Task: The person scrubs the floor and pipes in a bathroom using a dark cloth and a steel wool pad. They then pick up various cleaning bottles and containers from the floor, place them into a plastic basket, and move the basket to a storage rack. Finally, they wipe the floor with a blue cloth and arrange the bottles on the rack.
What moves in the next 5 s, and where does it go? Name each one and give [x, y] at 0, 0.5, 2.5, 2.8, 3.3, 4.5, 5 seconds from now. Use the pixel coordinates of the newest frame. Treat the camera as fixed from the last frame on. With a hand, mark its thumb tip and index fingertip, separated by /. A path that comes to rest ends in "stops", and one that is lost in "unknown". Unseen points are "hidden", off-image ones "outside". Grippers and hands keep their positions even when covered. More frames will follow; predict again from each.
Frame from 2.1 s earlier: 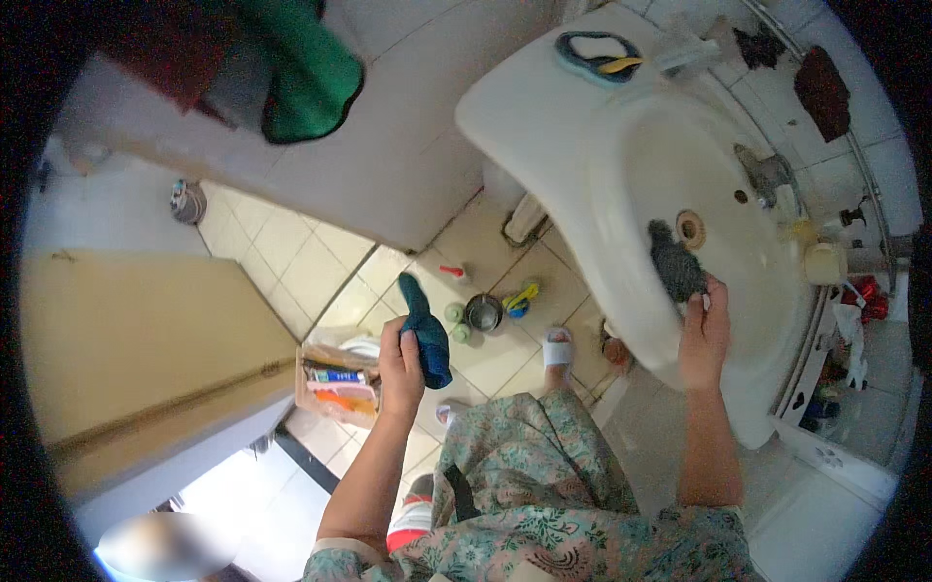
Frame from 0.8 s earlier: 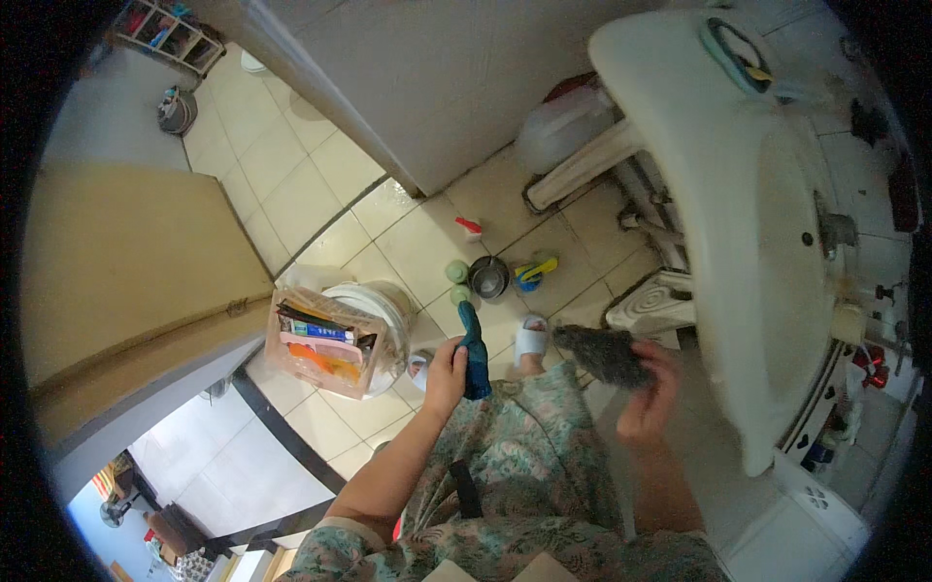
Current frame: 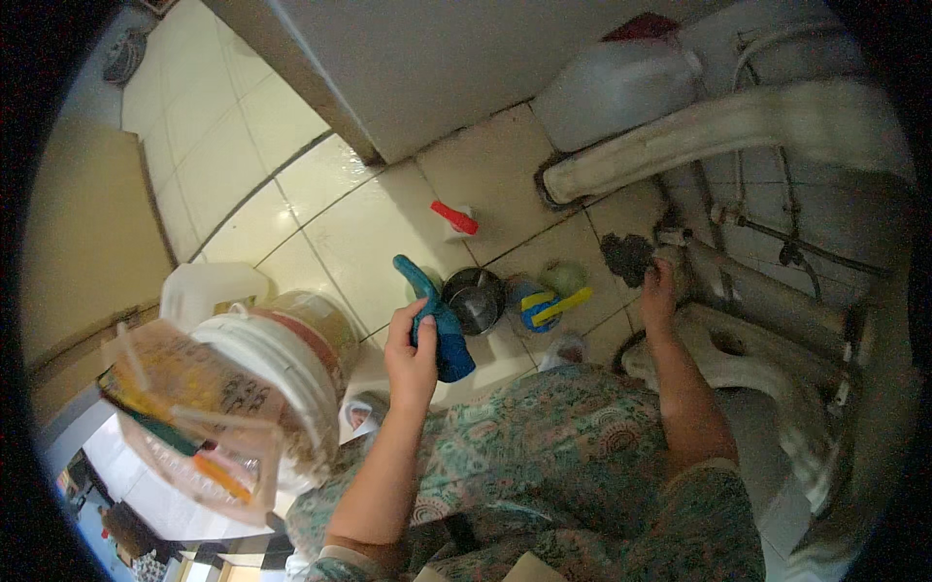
dark blue-teal cloth: [441, 326] [517, 283] [543, 239] [538, 238] [532, 239] [512, 269] [513, 257]
steel wool pad: [628, 258] [592, 221] [648, 177] [598, 204] [538, 240] [622, 326] [645, 311]
left hand: [429, 318]/[429, 305] [514, 288]/[516, 271] [536, 237]/[533, 227] [530, 235]/[528, 225] [526, 234]/[522, 224] [503, 257]/[503, 242] [501, 244]/[499, 232]
right hand: [651, 270]/[653, 258] [600, 249]/[609, 230] [634, 184]/[643, 168] [596, 216]/[604, 192] [554, 252]/[544, 236] [607, 337]/[627, 319] [634, 320]/[649, 312]

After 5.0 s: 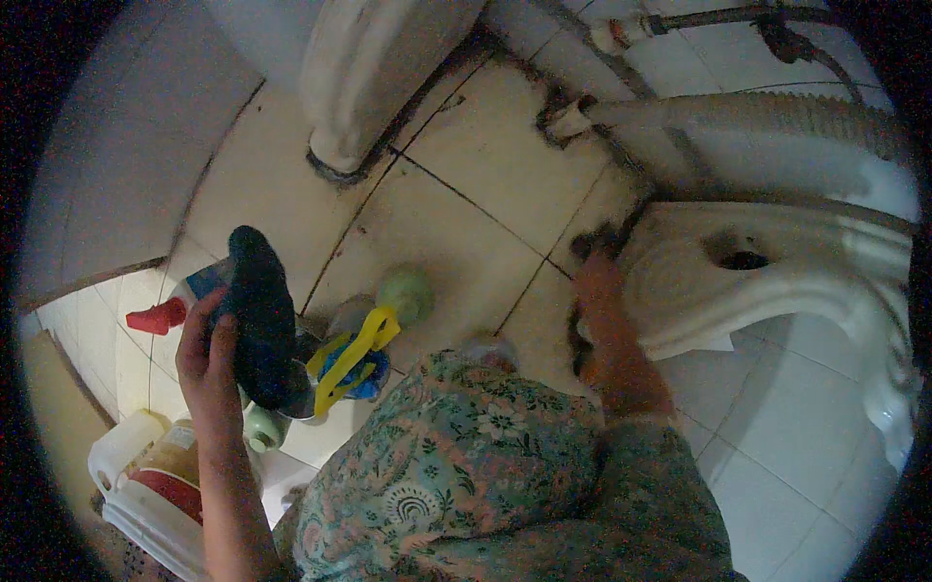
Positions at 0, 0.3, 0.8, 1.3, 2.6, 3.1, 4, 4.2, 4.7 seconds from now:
dark blue-teal cloth: [262, 317] [262, 314] [257, 312] [247, 302] [274, 265] [303, 254] [296, 269] [314, 247] [303, 262]
steel wool pad: [597, 244] [582, 258] [547, 336] [553, 364] [575, 161] [586, 175] [592, 177] [615, 171] [574, 167]
left hand: [222, 318]/[224, 296] [219, 317]/[217, 293] [214, 313]/[215, 289] [202, 308]/[206, 281] [231, 263]/[231, 242] [265, 255]/[266, 234] [265, 265]/[265, 247] [271, 250]/[274, 232] [269, 262]/[270, 242]
right hand: [587, 263]/[603, 243] [575, 280]/[591, 257] [540, 351]/[553, 321] [549, 391]/[555, 359] [570, 174]/[590, 149] [590, 186]/[611, 162] [602, 193]/[617, 168] [609, 187]/[621, 165] [589, 176]/[602, 154]

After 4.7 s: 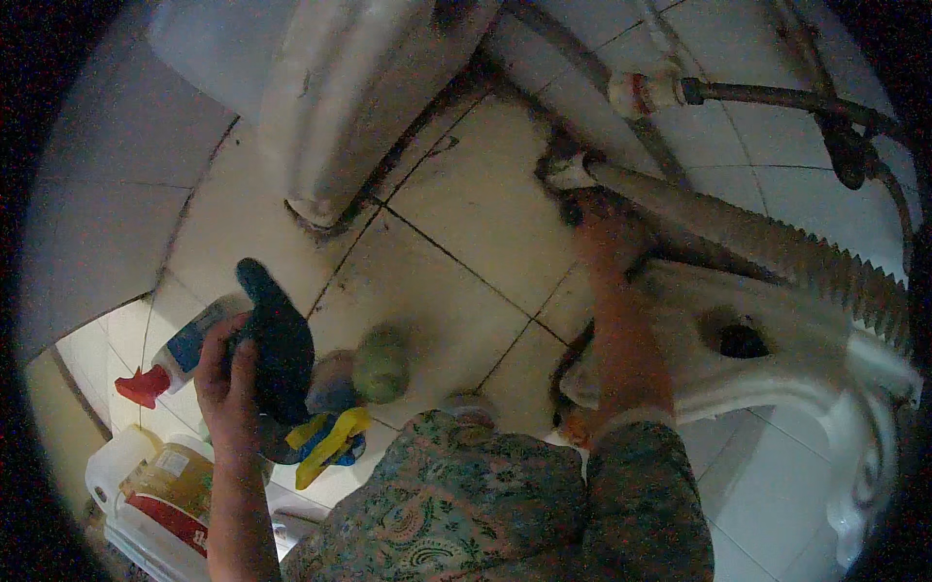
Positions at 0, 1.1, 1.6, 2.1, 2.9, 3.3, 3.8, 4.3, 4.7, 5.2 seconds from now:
dark blue-teal cloth: [277, 343] [265, 340] [269, 335] [256, 353] [254, 375] [247, 388] [253, 377] [271, 357] [277, 344] [278, 341]
steel wool pad: [577, 211] [516, 108] [513, 110] [440, 178] [415, 196] [430, 202] [429, 192] [521, 107] [481, 109] [445, 162]
left hand: [243, 346]/[243, 320] [230, 354]/[231, 333] [234, 344]/[236, 324] [225, 362]/[226, 340] [231, 384]/[228, 362] [222, 396]/[219, 374] [230, 385]/[228, 365] [244, 368]/[244, 348] [247, 356]/[248, 338] [249, 351]/[250, 333]
right hand: [591, 222]/[608, 199] [511, 130]/[528, 111] [520, 130]/[517, 101] [454, 210]/[442, 166] [434, 217]/[421, 188] [427, 221]/[422, 188] [446, 224]/[429, 183] [524, 123]/[527, 102] [487, 124]/[487, 103] [468, 175]/[446, 148]

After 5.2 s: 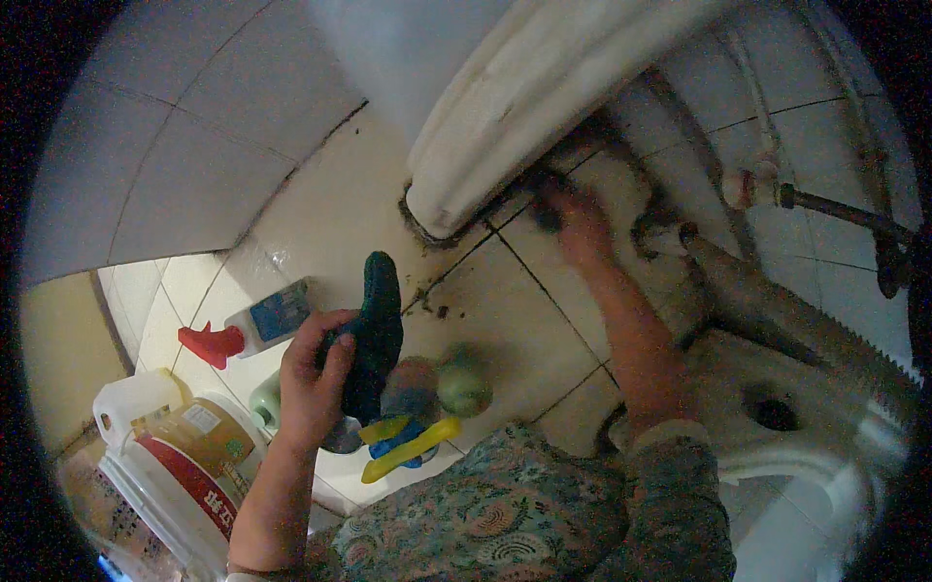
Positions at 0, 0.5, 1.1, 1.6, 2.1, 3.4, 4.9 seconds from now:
dark blue-teal cloth: [376, 336] [383, 351] [343, 374] [288, 378] [180, 382] [266, 360] [266, 360]
steel wool pad: [549, 201] [497, 252] [481, 278] [490, 289] [175, 399] [589, 215] [657, 267]
left hand: [347, 339]/[350, 322] [360, 356]/[364, 334] [294, 403]/[291, 377] [212, 442]/[200, 403] [107, 411]/[98, 378] [218, 371]/[217, 362] [156, 394]/[158, 378]
right hand: [567, 218]/[552, 188] [523, 272]/[496, 237] [506, 292]/[476, 263] [536, 303]/[491, 259] [256, 373]/[190, 311] [590, 246]/[592, 206] [669, 299]/[683, 274]

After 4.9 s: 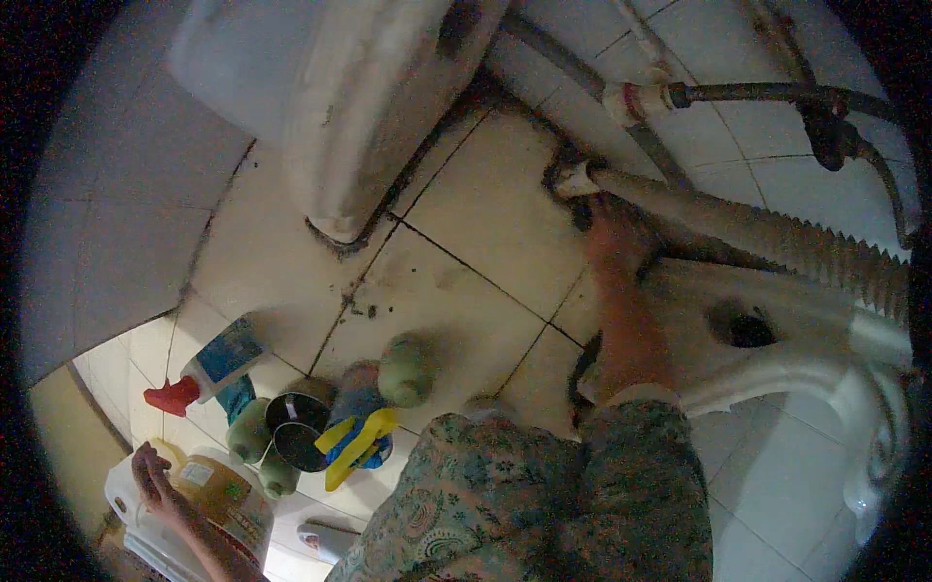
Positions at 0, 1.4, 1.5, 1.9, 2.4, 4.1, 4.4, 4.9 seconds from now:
steel wool pad: [585, 212] [548, 274] [502, 289] [465, 335] stops
crumpled white wipe: outside outside outside outside outside [511, 111] [519, 127] [409, 215]
left hand: [149, 459]/[147, 444] [174, 461]/[172, 449] [222, 506]/[211, 489] outside outside [363, 185]/[298, 126] [356, 188]/[292, 122] [351, 188]/[290, 121]
right hand: [605, 240]/[613, 212] [547, 312]/[549, 269] [502, 319]/[500, 273] [230, 478]/[197, 458] outside [513, 136]/[531, 103] [483, 130]/[486, 98] [417, 246]/[392, 221]

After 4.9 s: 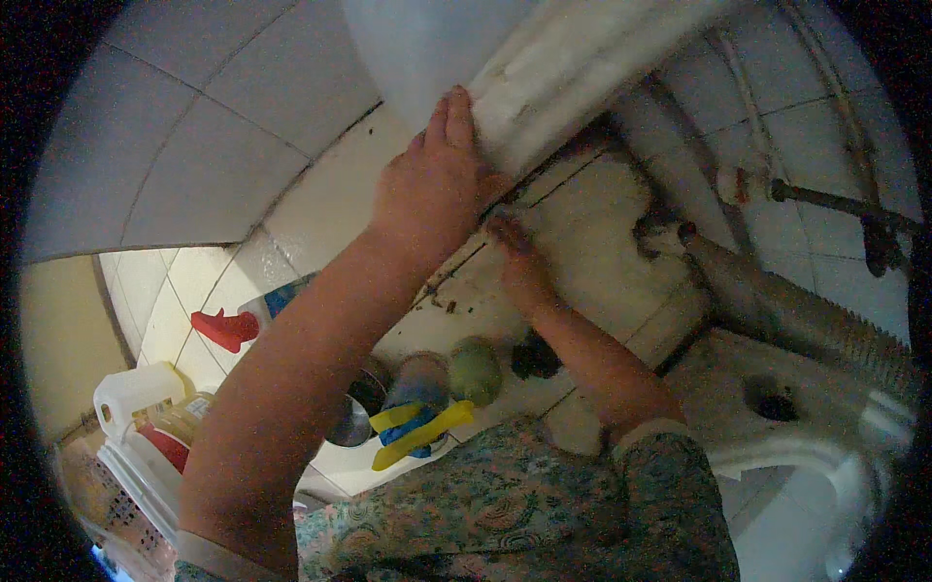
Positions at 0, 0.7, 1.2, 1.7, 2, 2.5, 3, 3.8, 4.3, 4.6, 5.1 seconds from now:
crumpled white wipe: [510, 226] [639, 185] [513, 298] [622, 171] [560, 176] [514, 223] [667, 291] [691, 286] [582, 398] [681, 318] [633, 270]
left hand: [489, 183]/[449, 98] [480, 186]/[444, 97] [481, 180]/[446, 92] [475, 188]/[444, 100] [475, 191]/[444, 100] [478, 184]/[447, 97] [452, 227]/[440, 142] [411, 249]/[423, 173] [422, 289]/[437, 215] [377, 302]/[383, 229] [357, 306]/[362, 241]
right hand: [507, 257]/[490, 226] [628, 209]/[629, 180] [529, 313]/[506, 293] [596, 163]/[588, 141] [558, 187]/[552, 158] [516, 241]/[496, 217] [650, 295]/[654, 278] [689, 319]/[696, 309] [588, 407]/[594, 394] [670, 326]/[674, 318] [629, 286]/[628, 269]

